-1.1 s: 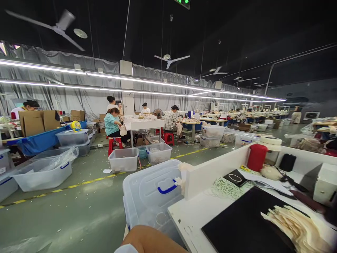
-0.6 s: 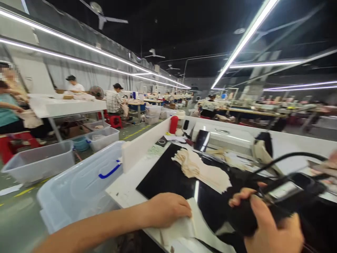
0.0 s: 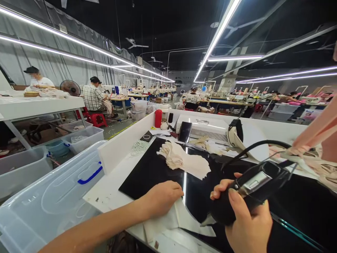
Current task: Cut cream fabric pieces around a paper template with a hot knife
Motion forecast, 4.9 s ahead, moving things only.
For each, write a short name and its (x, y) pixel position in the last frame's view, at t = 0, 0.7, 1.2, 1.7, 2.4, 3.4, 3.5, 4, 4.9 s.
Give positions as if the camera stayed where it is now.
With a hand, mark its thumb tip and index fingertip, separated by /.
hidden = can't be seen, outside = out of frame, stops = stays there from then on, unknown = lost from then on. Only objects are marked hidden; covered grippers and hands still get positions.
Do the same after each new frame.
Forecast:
black electric hot knife: (253, 188) (258, 195) (231, 170) (212, 161) (218, 164) (227, 171) (225, 171) (219, 170) (229, 178)
left hand: (174, 196)/(184, 199) (171, 199)/(179, 202) (172, 201)/(178, 202) (172, 200)/(180, 203) (171, 200)/(180, 203) (178, 208)/(182, 211) (178, 210)/(182, 213) stops
right hand: (225, 184)/(235, 178) (230, 190)/(240, 182) (212, 167)/(223, 163) (197, 160)/(206, 154) (200, 163)/(210, 159) (210, 169)/(219, 163) (209, 169)/(217, 164) (203, 169)/(210, 165) (211, 173)/(217, 171)

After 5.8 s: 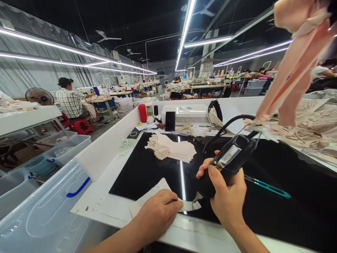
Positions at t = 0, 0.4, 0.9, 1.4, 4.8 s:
black electric hot knife: (226, 162) (213, 160) (207, 158) (200, 157) (289, 127)
single cream fabric piece: (162, 197) (162, 196) (162, 196) (161, 196) (165, 169)
left hand: (176, 206)/(184, 207) (174, 206)/(185, 207) (172, 208)/(184, 207) (173, 208)/(184, 206) (153, 149)/(156, 144)
right hand: (207, 163)/(215, 157) (198, 163)/(205, 158) (193, 162)/(201, 155) (190, 160)/(196, 157) unknown

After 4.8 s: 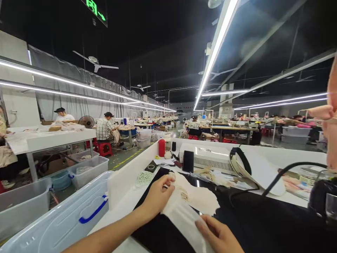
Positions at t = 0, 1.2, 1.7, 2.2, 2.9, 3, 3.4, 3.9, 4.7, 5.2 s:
white paper slip: hidden hidden hidden hidden (168, 161) (168, 161) (168, 161) (188, 156) (189, 184) (189, 188)
left hand: (172, 187)/(175, 183) (156, 175)/(154, 175) (149, 188)/(146, 187) (162, 173)/(162, 169) (166, 170)/(165, 165) (165, 169)/(164, 165) (165, 169)/(164, 165) (176, 163)/(182, 160) (189, 200)/(188, 197) (184, 203)/(189, 202)

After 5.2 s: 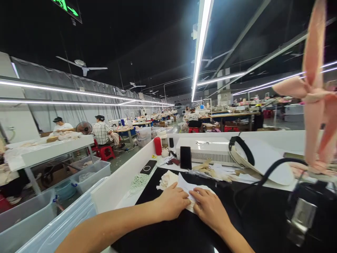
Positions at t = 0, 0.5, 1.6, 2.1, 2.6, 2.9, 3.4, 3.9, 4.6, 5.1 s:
stack of cream fabric pieces: (182, 190) (182, 190) (182, 190) (186, 196) (186, 196) (186, 194) (178, 193) (175, 192) (172, 197) (175, 200)
white paper slip: (188, 187) (191, 188) (191, 188) (189, 190) (196, 192) (199, 191) (196, 193) (195, 193) (193, 199) (188, 199)
pale green rubber band: hidden hidden (147, 169) (178, 177) (191, 191) (192, 198) (194, 195) (192, 193) hidden hidden
left hand: (183, 205)/(189, 203) (147, 179)/(145, 175) (147, 163)/(147, 164) (183, 179)/(185, 174) (191, 204)/(197, 190) (192, 207)/(191, 197) (197, 202)/(194, 195) unknown
right hand: (199, 204)/(189, 192) (199, 201)/(191, 191) (198, 201)/(191, 192) (198, 202)/(191, 190) (204, 202)/(194, 185) (197, 192)/(195, 186) (198, 194)/(193, 188) (192, 190)/(191, 186) (194, 186)/(195, 187) (193, 185)/(194, 195)

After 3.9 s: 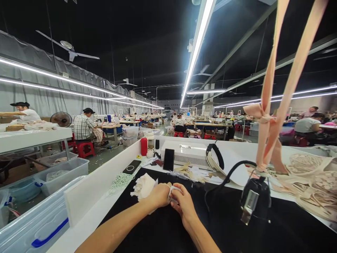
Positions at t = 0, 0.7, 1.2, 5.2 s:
stack of cream fabric pieces: (155, 191) (153, 196) (157, 198) hidden
white paper slip: (173, 193) (171, 198) (166, 199) hidden
right hand: (171, 190)/(171, 187) (173, 187)/(173, 187) (172, 185)/(172, 195) (100, 180)/(99, 180)

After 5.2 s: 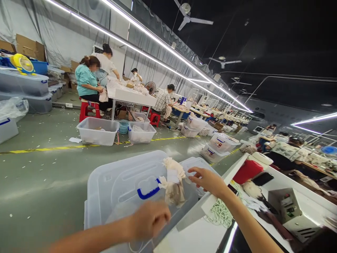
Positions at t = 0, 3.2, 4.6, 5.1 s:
cream fabric bundle with paper label: (173, 182) outside hidden outside
left hand: (172, 222)/(170, 221) outside unknown

